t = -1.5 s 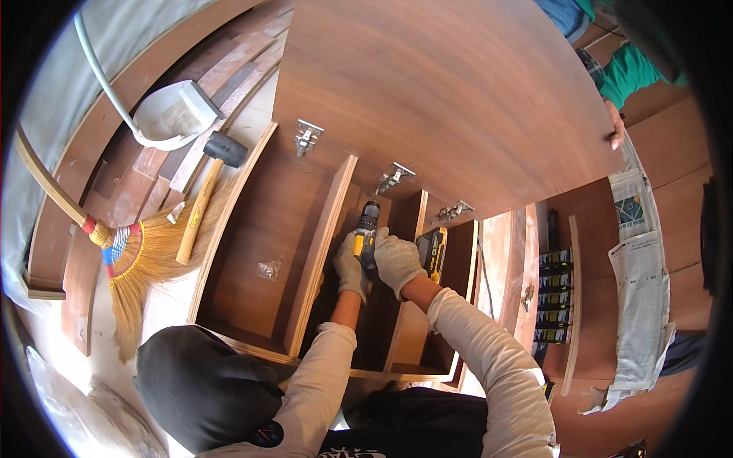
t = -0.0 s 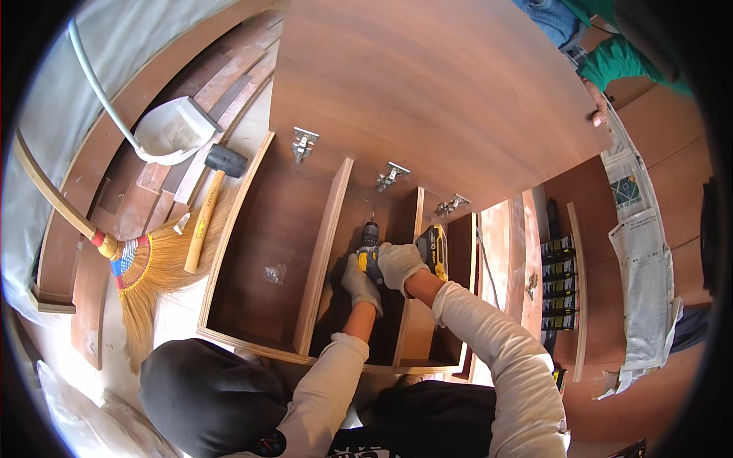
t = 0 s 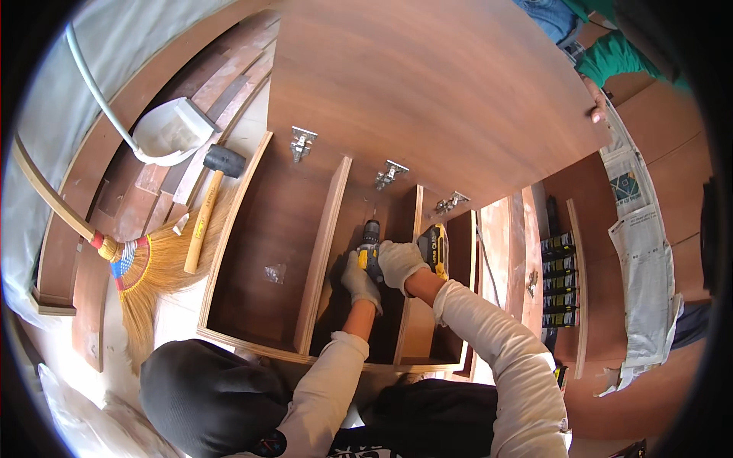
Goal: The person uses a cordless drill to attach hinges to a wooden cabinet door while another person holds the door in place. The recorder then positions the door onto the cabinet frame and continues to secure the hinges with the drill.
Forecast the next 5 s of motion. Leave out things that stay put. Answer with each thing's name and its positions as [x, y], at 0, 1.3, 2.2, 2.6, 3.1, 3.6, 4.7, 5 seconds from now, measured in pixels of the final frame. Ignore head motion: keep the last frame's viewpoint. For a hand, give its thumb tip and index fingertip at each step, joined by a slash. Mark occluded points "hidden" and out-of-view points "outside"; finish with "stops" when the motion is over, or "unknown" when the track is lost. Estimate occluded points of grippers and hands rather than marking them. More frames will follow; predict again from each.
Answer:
yellow and black cordless drill: [370, 253] [375, 237] [375, 249] [378, 238] [378, 238] [377, 237] [375, 241] [375, 259]
left hand: [353, 249]/[362, 249] [355, 233]/[368, 234] [354, 243]/[367, 244] [357, 233]/[370, 235] [357, 234]/[369, 236] [356, 233]/[368, 235] [352, 239]/[364, 239] [354, 256]/[366, 257]
right hand: [389, 269]/[391, 252] [388, 257]/[397, 237] [387, 272]/[395, 250] [391, 261]/[399, 240] [391, 262]/[399, 241] [390, 260]/[398, 239] [388, 267]/[394, 248] [393, 283]/[399, 263]

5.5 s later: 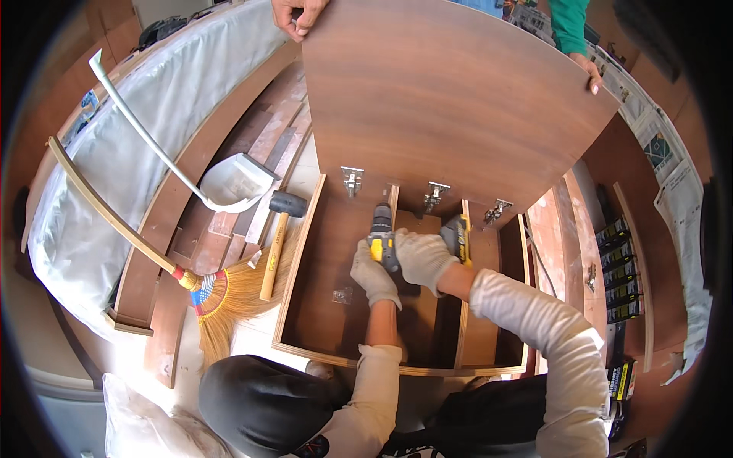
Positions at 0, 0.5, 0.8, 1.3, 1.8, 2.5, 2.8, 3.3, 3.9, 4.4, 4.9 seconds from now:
yellow and black cordless drill: [384, 240] [357, 245] [355, 240] [354, 242] [357, 240] [357, 240] [355, 239] [354, 241] [359, 243] [359, 240] [359, 237]
left hand: [363, 242]/[374, 238] [337, 246]/[346, 242] [337, 242]/[348, 238] [337, 245]/[349, 240] [338, 243]/[351, 239] [338, 243]/[349, 238] [337, 243]/[349, 236] [339, 247]/[347, 242] [339, 249]/[348, 245] [340, 243]/[348, 239] [338, 242]/[348, 237]
right hand: [410, 258]/[409, 243] [372, 265]/[374, 238] [371, 259]/[374, 233] [369, 258]/[372, 235] [371, 258]/[375, 236] [373, 254]/[375, 238] [374, 252]/[375, 236] [373, 254]/[374, 241] [372, 260]/[374, 243] [376, 254]/[378, 239] [377, 248]/[378, 237]

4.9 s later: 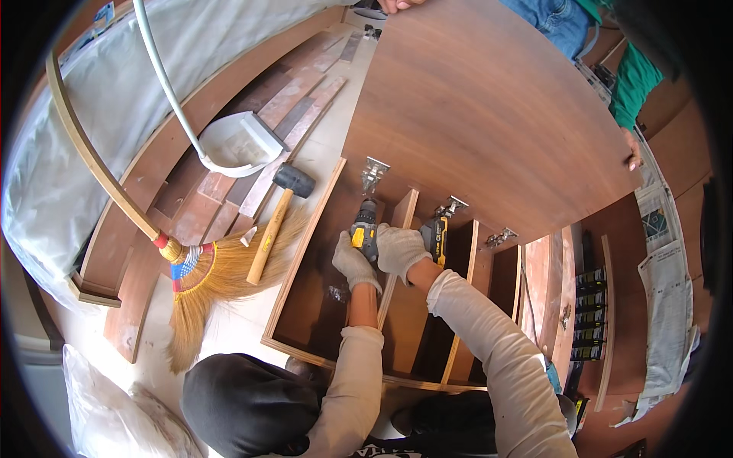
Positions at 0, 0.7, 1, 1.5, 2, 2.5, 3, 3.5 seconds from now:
yellow and black cordless drill: [365, 232] [365, 233] [363, 233] [354, 236] [354, 228] [357, 229] [351, 228] [354, 240]
left hand: [341, 232]/[351, 229] [343, 234]/[351, 228] [342, 234]/[350, 229] [332, 238]/[341, 233] [332, 230]/[341, 225] [333, 231]/[342, 226] [330, 229]/[337, 225] [332, 246]/[340, 240]
right hand: [384, 249]/[386, 237] [382, 251]/[384, 239] [379, 253]/[383, 240] [373, 253]/[376, 239] [371, 246]/[375, 232] [372, 247]/[376, 231] [366, 247]/[371, 235] [374, 257]/[376, 244]

